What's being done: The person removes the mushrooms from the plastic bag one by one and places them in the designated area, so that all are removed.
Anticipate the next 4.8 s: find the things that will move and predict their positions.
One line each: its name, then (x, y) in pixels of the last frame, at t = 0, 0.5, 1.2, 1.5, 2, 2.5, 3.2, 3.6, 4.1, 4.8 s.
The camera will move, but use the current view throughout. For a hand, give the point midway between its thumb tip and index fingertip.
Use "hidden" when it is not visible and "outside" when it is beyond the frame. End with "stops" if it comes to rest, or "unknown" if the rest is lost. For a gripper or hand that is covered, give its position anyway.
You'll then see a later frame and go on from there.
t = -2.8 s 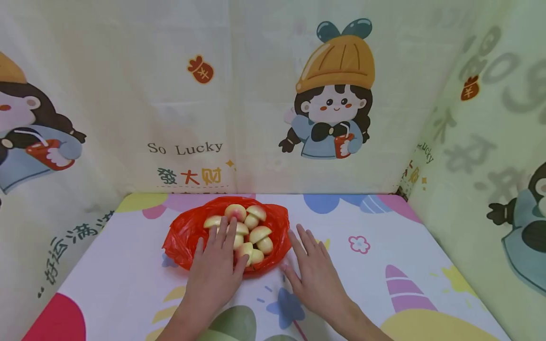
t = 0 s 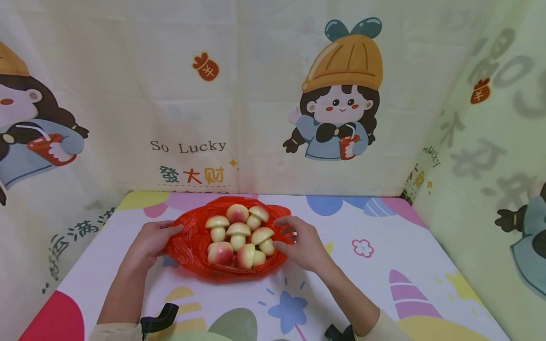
right hand: (273, 235) (273, 235) (269, 235) (267, 235) (265, 236) (265, 236) (265, 238) (264, 242) stops

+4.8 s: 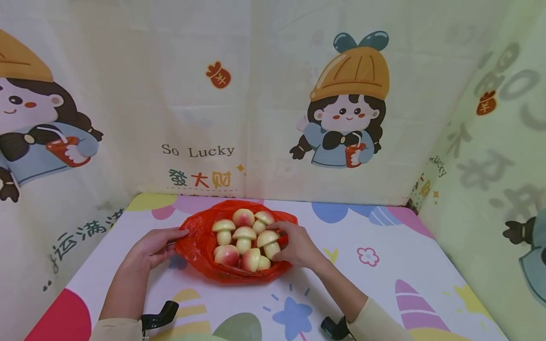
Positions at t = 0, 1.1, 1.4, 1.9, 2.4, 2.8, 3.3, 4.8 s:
cream toy mushroom: (269, 242) (280, 224) (285, 216) (296, 211) (306, 210) (314, 214) (316, 221) (313, 223)
right hand: (267, 245) (279, 227) (284, 219) (296, 212) (307, 211) (315, 215) (317, 221) (316, 224)

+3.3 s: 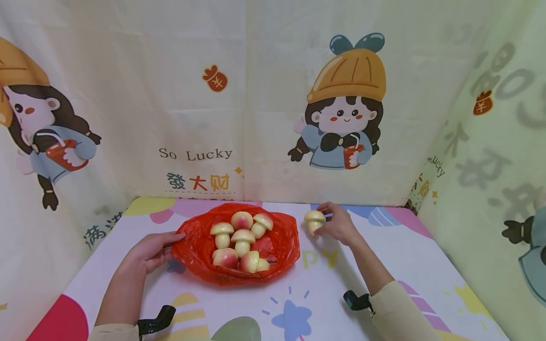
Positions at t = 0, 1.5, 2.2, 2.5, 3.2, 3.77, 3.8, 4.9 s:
right hand: (316, 222) (315, 226) (314, 223) (310, 215) (291, 213) (267, 232) (266, 233) (252, 260)

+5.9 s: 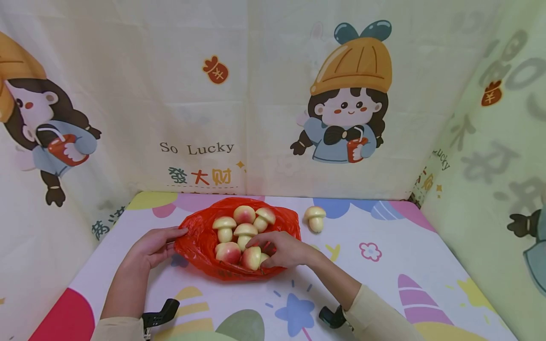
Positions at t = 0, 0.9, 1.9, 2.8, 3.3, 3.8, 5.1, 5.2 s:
toy mushroom with pink-topped cap: (255, 258) (257, 255) (261, 244) (272, 229) (282, 221) (293, 215) (328, 208) (330, 208)
right hand: (253, 261) (254, 256) (259, 242) (272, 227) (282, 220) (294, 214) (333, 206) (335, 206)

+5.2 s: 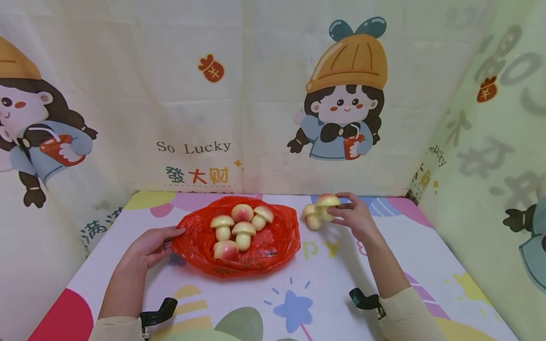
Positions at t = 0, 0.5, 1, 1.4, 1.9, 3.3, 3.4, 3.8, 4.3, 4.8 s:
toy mushroom with pink-topped cap: (328, 206) (336, 210) (336, 214) stops
right hand: (332, 204) (340, 208) (339, 212) (338, 213) (337, 212) (337, 212) (338, 212) (340, 210) (341, 206) (332, 196)

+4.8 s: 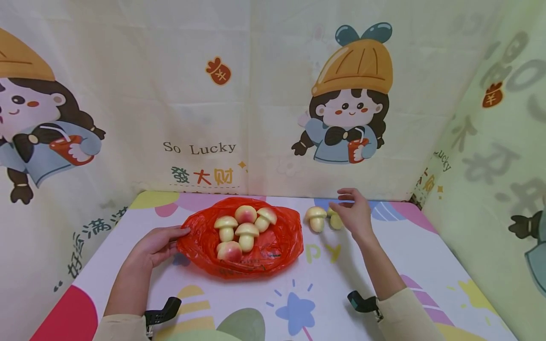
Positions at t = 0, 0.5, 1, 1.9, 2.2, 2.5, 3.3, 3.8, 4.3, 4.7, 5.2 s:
right hand: (336, 199) (326, 198) (318, 199) (298, 209) (291, 212) (284, 216) (266, 227) (251, 237) (232, 244) (224, 249) (224, 253)

